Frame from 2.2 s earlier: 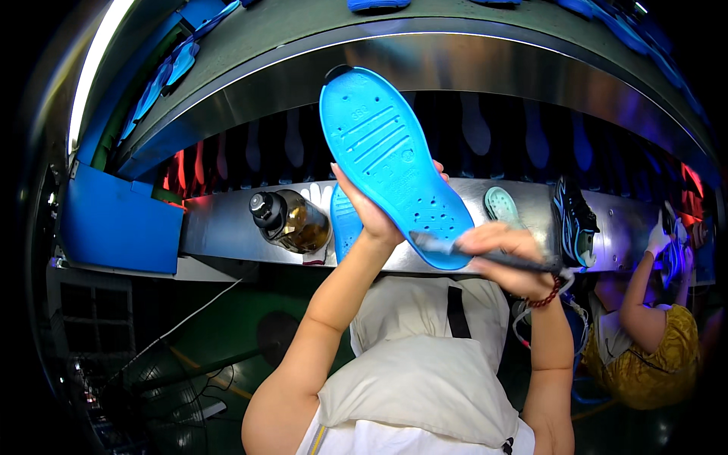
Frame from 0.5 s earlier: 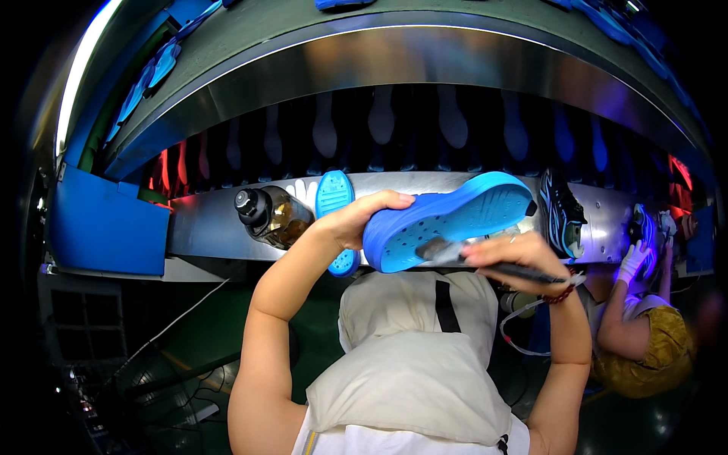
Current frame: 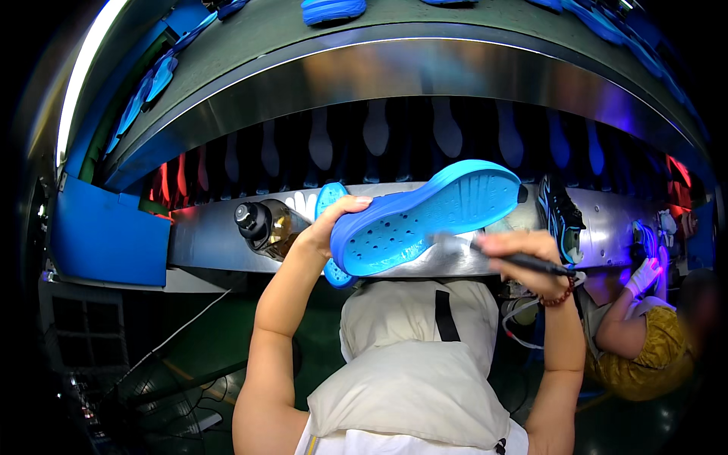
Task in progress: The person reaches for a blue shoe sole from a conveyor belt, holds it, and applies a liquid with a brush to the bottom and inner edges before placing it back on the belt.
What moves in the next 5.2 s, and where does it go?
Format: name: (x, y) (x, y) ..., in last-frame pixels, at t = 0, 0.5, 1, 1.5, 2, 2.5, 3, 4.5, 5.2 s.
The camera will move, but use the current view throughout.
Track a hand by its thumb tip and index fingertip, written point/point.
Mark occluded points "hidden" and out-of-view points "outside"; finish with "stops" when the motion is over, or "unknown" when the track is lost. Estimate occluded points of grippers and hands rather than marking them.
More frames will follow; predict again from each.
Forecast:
blue shoe sole: (423, 220) (408, 217) (392, 214) (381, 182) (382, 179) (400, 143) (437, 140) (454, 221) (241, 87)
black-handled brush with tube: (500, 253) (472, 236) (474, 255) (460, 284) (474, 256) (483, 245) (468, 285) (490, 249) (518, 222)
left hand: (366, 198)/(395, 206) (353, 185)/(420, 174) (334, 184)/(404, 170) (318, 164)/(391, 142) (316, 156)/(399, 140) (338, 168)/(413, 146) (381, 174)/(426, 160) (420, 202)/(443, 211) (189, 129)/(241, 88)
right hand: (493, 266)/(487, 250) (459, 243)/(454, 227) (453, 263)/(448, 251) (442, 295)/(433, 283) (459, 269)/(452, 252) (482, 253)/(475, 234) (458, 292)/(455, 276) (484, 261)/(472, 245) (533, 222)/(518, 214)

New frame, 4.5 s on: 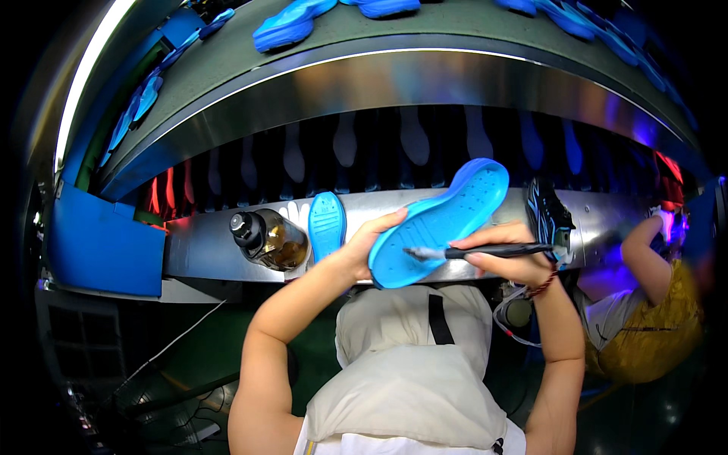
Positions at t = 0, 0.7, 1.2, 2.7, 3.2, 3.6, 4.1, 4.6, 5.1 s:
blue shoe sole: (441, 225) (230, 100) (172, 80) stops
blue shoe sole: (291, 24) (291, 24) (278, 22) (406, 233) (407, 227) (384, 206) (350, 177) (431, 179) (434, 250)
black-handled brush with tube: (478, 251) (505, 224) (498, 220) (462, 216) (450, 272) (457, 250) (469, 281) (468, 274) (489, 292)
left hand: (407, 208)/(431, 215) (182, 141)/(232, 101) (288, 45)/(267, 36) (356, 211)/(427, 210) (353, 208)/(420, 199) (327, 199)/(410, 184) (288, 181)/(377, 151) (375, 207)/(417, 197) (416, 232)/(433, 243)
right hand: (472, 263)/(460, 248) (520, 223)/(504, 216) (497, 224)/(494, 205) (453, 221)/(449, 205) (450, 280)/(439, 267) (449, 259)/(443, 243) (462, 288)/(452, 274) (463, 290)/(455, 270) (474, 301)/(459, 294)

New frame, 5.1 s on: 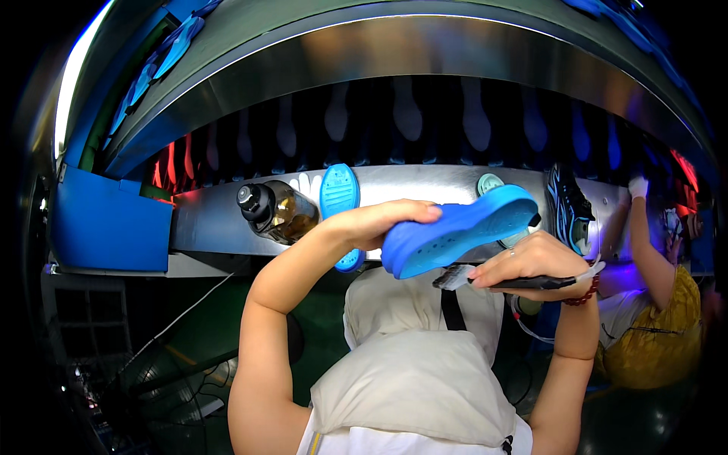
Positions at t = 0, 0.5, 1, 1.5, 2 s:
blue shoe sole: (458, 231) (437, 217) (390, 183) (407, 194) (386, 163)
black-handled brush with tube: (512, 281) (506, 265) (505, 247) (493, 261) (478, 282)
left hand: (441, 210)/(454, 223) (388, 188)/(418, 195) (325, 148)/(393, 141) (352, 158)/(421, 154) (321, 128)/(406, 114)
right hand: (496, 289)/(482, 280) (496, 274)/(486, 262) (494, 257)/(490, 237) (465, 267)/(458, 254) (465, 290)/(455, 277)

